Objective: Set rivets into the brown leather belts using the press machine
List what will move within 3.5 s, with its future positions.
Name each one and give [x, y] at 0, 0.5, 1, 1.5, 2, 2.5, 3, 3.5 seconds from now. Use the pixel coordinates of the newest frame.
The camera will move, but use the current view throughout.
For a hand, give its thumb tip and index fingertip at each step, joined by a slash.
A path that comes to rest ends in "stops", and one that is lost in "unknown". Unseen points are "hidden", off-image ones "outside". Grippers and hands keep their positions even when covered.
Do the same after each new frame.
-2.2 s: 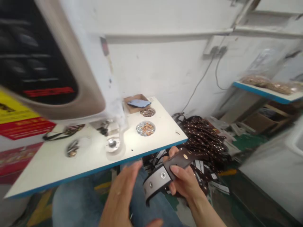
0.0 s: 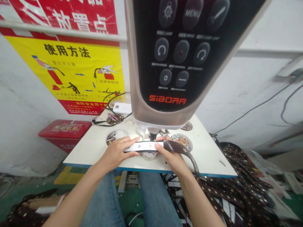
brown studded leather belt with white backing: [166, 146] [170, 155] [166, 146] [167, 147] [169, 150] [168, 147] [174, 151] [178, 150]
left hand: [137, 151]/[139, 138] [141, 167]/[142, 144] [142, 150]/[145, 137] [141, 151]/[143, 139] [143, 154]/[146, 140] [140, 144]/[140, 138] [141, 148]/[141, 141] [149, 145]/[150, 141]
right hand: [156, 144]/[157, 143] [159, 152]/[161, 148] [159, 143]/[160, 142] [159, 143]/[158, 144] [166, 144]/[167, 145] [168, 143]/[169, 144] [167, 147]/[170, 143] [169, 147]/[170, 146]

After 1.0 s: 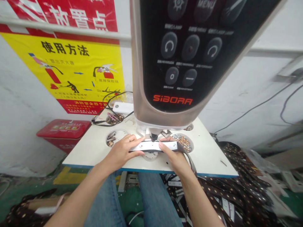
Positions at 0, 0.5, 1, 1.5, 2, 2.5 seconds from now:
brown studded leather belt with white backing: [167, 146] [168, 147] [170, 149] [169, 147] [175, 151] [179, 150]
left hand: [143, 150]/[145, 137] [141, 151]/[144, 139] [144, 154]/[146, 140] [141, 144]/[140, 137] [142, 148]/[141, 141] [150, 145]/[150, 141]
right hand: [160, 143]/[160, 142] [160, 143]/[159, 143] [167, 144]/[168, 144] [169, 143]/[169, 143] [168, 147]/[171, 142] [170, 146]/[171, 146]

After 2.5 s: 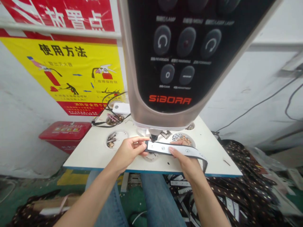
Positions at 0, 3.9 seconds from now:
right hand: [171, 147]/[172, 146] [203, 220]/outside

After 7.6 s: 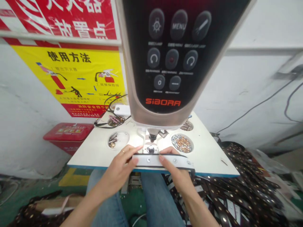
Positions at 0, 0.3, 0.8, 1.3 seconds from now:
brown studded leather belt with white backing: [168, 161] [170, 146] [173, 148] [176, 149]
left hand: [140, 156]/[144, 146] [139, 144]/[139, 140] [140, 146]/[139, 142] [147, 143]/[144, 138]
right hand: [160, 154]/[162, 154] [162, 143]/[162, 142] [165, 145]/[165, 145] [167, 145]/[169, 146]

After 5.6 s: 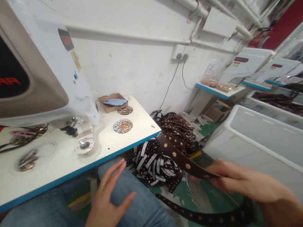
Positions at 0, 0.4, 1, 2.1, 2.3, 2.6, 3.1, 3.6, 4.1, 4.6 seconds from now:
brown studded leather belt with white backing: [204, 174] [161, 170] [110, 175] [100, 148] [101, 143] [102, 138] [99, 145] [102, 139] [102, 139] [98, 141]
left hand: [127, 189]/[123, 167] [98, 206]/[102, 199] [91, 209]/[88, 200] [79, 169]/[78, 149] [75, 165]/[74, 148] [75, 160]/[75, 143] [76, 169]/[74, 148] [75, 157]/[78, 142] [73, 156]/[76, 142] [72, 163]/[73, 143]
right hand: [212, 180]/[209, 177] [176, 162]/[177, 157] [109, 166]/[105, 159] [78, 150]/[86, 147] [88, 145]/[92, 144] [86, 140]/[91, 139] [82, 147]/[88, 144] [88, 139]/[93, 139] [87, 140]/[91, 140] [83, 143]/[91, 139]

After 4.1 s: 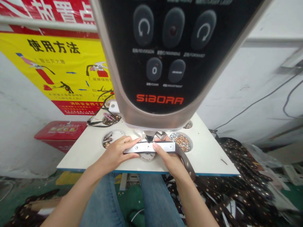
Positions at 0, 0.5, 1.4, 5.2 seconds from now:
brown studded leather belt with white backing: [166, 148] [169, 154] [170, 148] hidden
left hand: [138, 152]/[141, 138] [142, 163]/[145, 142] [137, 147]/[138, 141] [187, 203]/[182, 200]
right hand: [155, 144]/[156, 143] [158, 150]/[162, 147] [156, 144]/[158, 142] outside/[232, 224]

